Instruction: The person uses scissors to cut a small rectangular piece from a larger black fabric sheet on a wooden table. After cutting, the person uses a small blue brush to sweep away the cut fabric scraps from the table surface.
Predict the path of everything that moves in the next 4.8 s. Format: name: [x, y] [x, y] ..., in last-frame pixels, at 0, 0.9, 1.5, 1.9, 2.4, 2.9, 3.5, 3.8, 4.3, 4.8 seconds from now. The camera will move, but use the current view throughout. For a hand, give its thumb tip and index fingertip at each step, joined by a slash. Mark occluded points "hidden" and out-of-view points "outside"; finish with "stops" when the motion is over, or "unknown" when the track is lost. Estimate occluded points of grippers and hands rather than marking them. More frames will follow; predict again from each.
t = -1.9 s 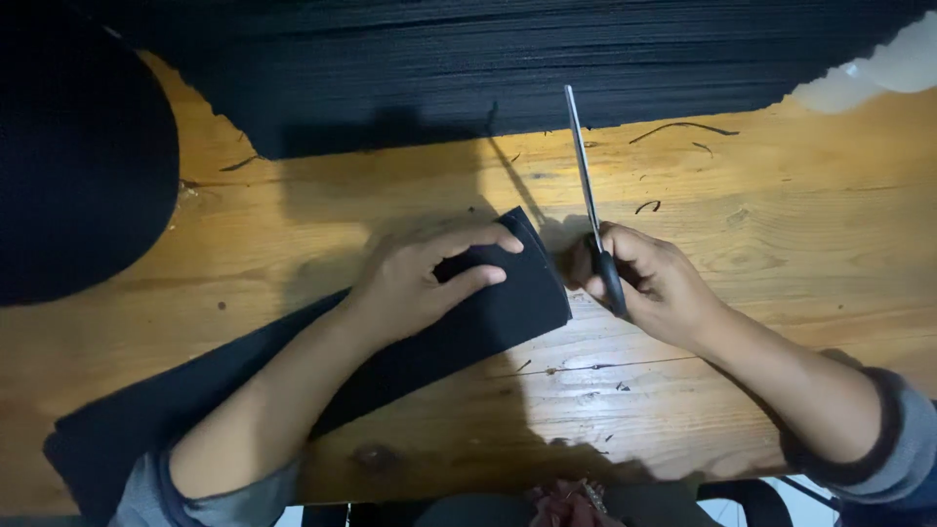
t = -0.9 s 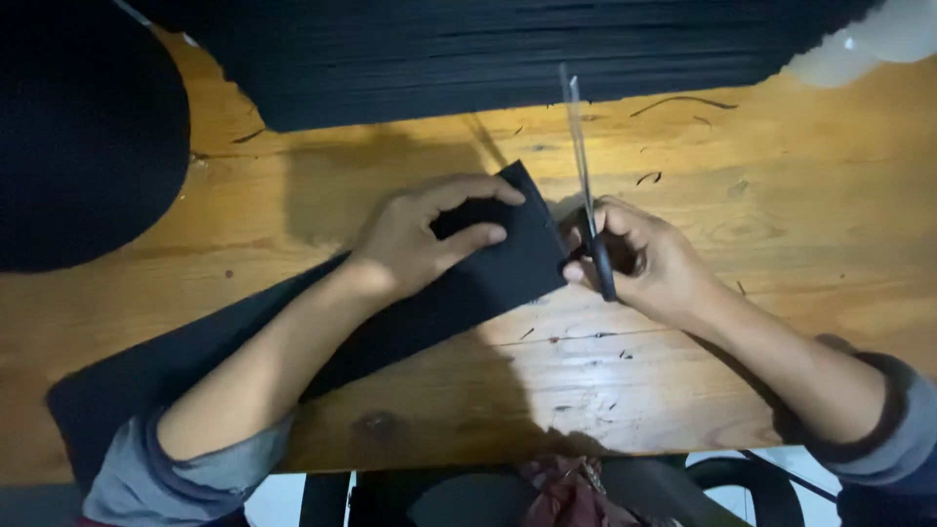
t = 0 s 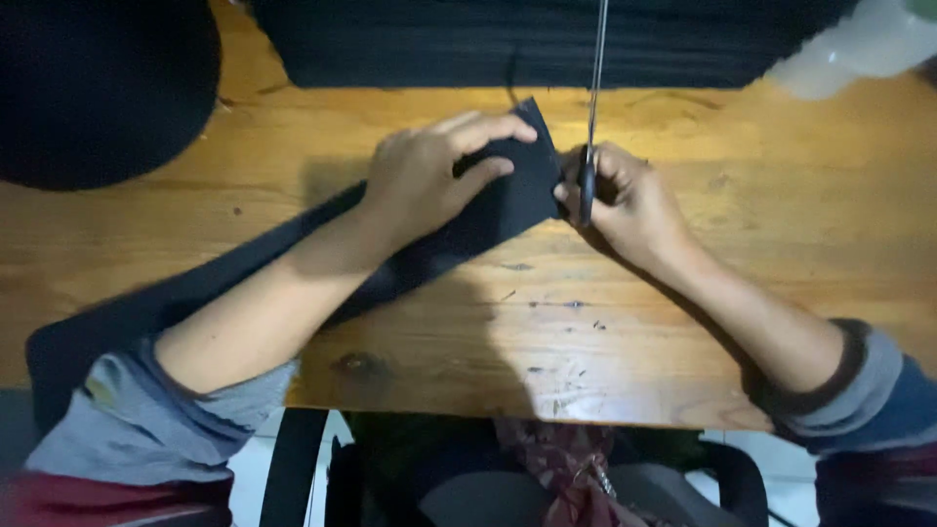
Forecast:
black-handled scissors: [590, 146] [579, 147] [599, 177] [585, 167] [568, 169] [597, 183] [573, 214] stops
long black fabric strip: [378, 284] [371, 211] [349, 216] [353, 225] [368, 205] [356, 192] [353, 198] stops
left hand: [516, 159]/[533, 129] [498, 128]/[513, 100] [475, 115]/[484, 77] [484, 129]/[493, 93] [489, 131]/[505, 114] [475, 105]/[488, 79] [463, 108]/[472, 81] [466, 118]/[476, 93] [468, 127]/[476, 99] [470, 125]/[477, 99]
right hand: [550, 189]/[567, 188] [537, 177]/[562, 169] [573, 212]/[593, 216] [555, 204]/[574, 200] [543, 203]/[568, 202] [575, 231]/[599, 224] [567, 282]/[602, 248] [568, 280]/[593, 242] [567, 283]/[614, 241] [567, 280]/[607, 237]

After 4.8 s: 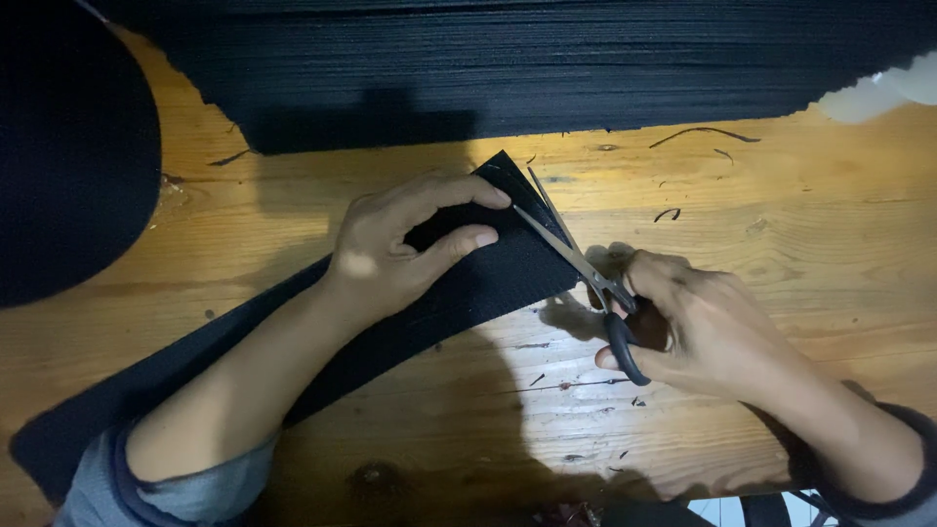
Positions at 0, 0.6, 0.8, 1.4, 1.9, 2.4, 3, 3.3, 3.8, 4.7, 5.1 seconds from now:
black-handled scissors: [599, 283] [626, 274] [627, 263] [602, 284] stops
right hand: [600, 364]/[639, 309] [616, 351]/[628, 317] [609, 319]/[623, 309] [606, 355]/[621, 309] [607, 360]/[629, 309] [604, 367]/[636, 317] [601, 362]/[634, 318] [599, 362]/[635, 316] stops

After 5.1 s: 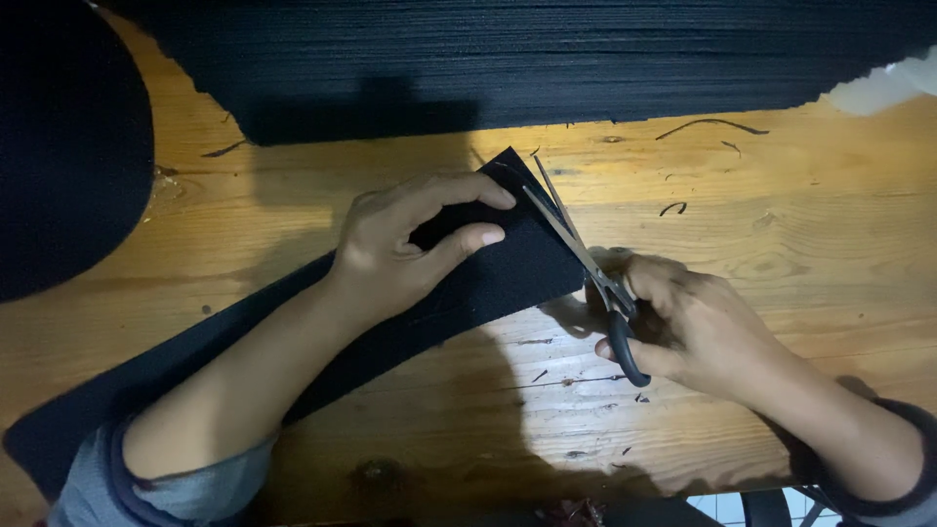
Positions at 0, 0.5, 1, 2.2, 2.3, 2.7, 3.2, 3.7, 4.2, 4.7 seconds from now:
left hand: [498, 228]/[503, 200] [499, 229]/[507, 200] [500, 232]/[505, 201] [501, 235]/[505, 202] [498, 238]/[499, 192] [496, 234]/[479, 153] [498, 235]/[486, 156] [499, 237]/[493, 160] [498, 233]/[487, 215] [498, 231]/[482, 217]
right hand: [603, 351]/[640, 315] [602, 349]/[628, 307] [604, 352]/[628, 311] [600, 349]/[626, 309] [602, 349]/[622, 305] [598, 346]/[632, 319] [600, 338]/[630, 306] [598, 342]/[633, 304] [598, 341]/[629, 310] [599, 338]/[605, 280]

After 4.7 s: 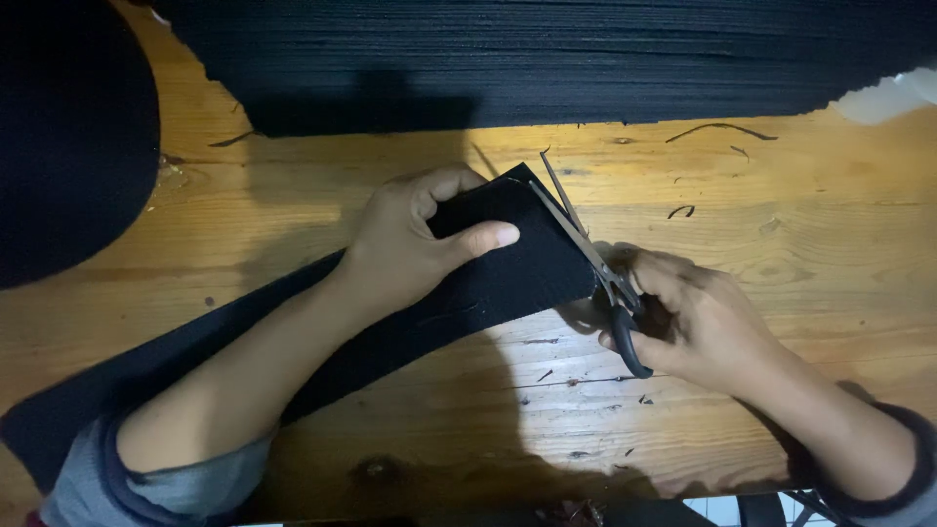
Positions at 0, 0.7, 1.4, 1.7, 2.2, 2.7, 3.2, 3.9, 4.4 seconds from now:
left hand: [512, 230]/[495, 215] [514, 233]/[499, 216] [515, 238]/[502, 218] [518, 242]/[507, 216] [518, 240]/[511, 212] [523, 246]/[512, 221] [522, 244]/[518, 215] [520, 245]/[517, 211] [523, 248]/[518, 220]
right hand: [607, 340]/[613, 281] [606, 337]/[640, 309] [604, 342]/[639, 310] [604, 338]/[642, 307] [608, 336]/[645, 306] [605, 333]/[629, 295] [611, 337]/[642, 305] [601, 335]/[641, 303] [613, 327]/[638, 295]

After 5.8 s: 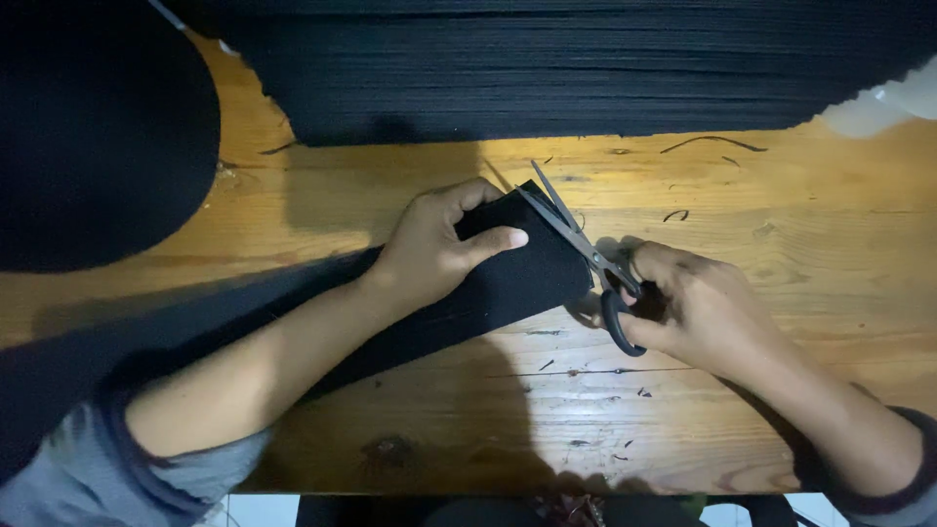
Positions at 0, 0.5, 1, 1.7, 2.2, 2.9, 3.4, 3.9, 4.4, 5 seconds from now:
long black fabric strip: [373, 348] [398, 358] [393, 351] [393, 350] [389, 350] stops
left hand: [520, 233]/[509, 226] [528, 251]/[517, 233] [523, 246]/[517, 232] [524, 246]/[527, 224] [524, 245]/[521, 235] [523, 245]/[526, 222] [523, 247]/[525, 215] [524, 248]/[526, 230] [523, 248]/[528, 221] [522, 250]/[527, 220]
right hand: [607, 319]/[648, 298] [614, 331]/[656, 319] [613, 331]/[651, 309] [607, 335]/[644, 310] [610, 330]/[646, 306] [601, 337]/[639, 305] [604, 331]/[641, 304] [601, 331]/[630, 293] [597, 333]/[638, 304] [600, 329]/[630, 294]

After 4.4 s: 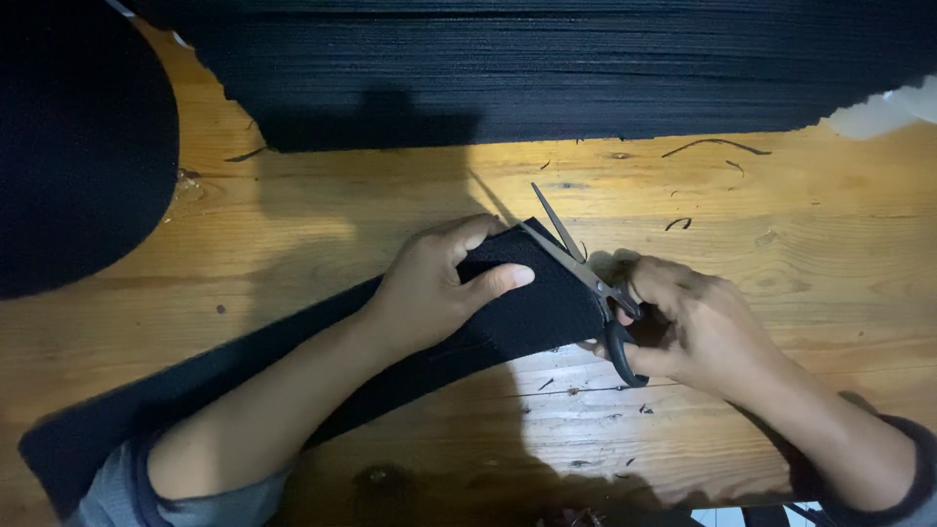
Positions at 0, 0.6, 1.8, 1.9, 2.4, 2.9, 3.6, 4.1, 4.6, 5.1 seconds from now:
right hand: [599, 352]/[642, 321] [602, 348]/[633, 310] [601, 351]/[646, 318] [602, 351]/[644, 319] [608, 361]/[622, 297] [604, 358]/[637, 328] [601, 358]/[637, 330] [600, 358]/[634, 329] [601, 354]/[643, 333] [600, 353]/[643, 331]

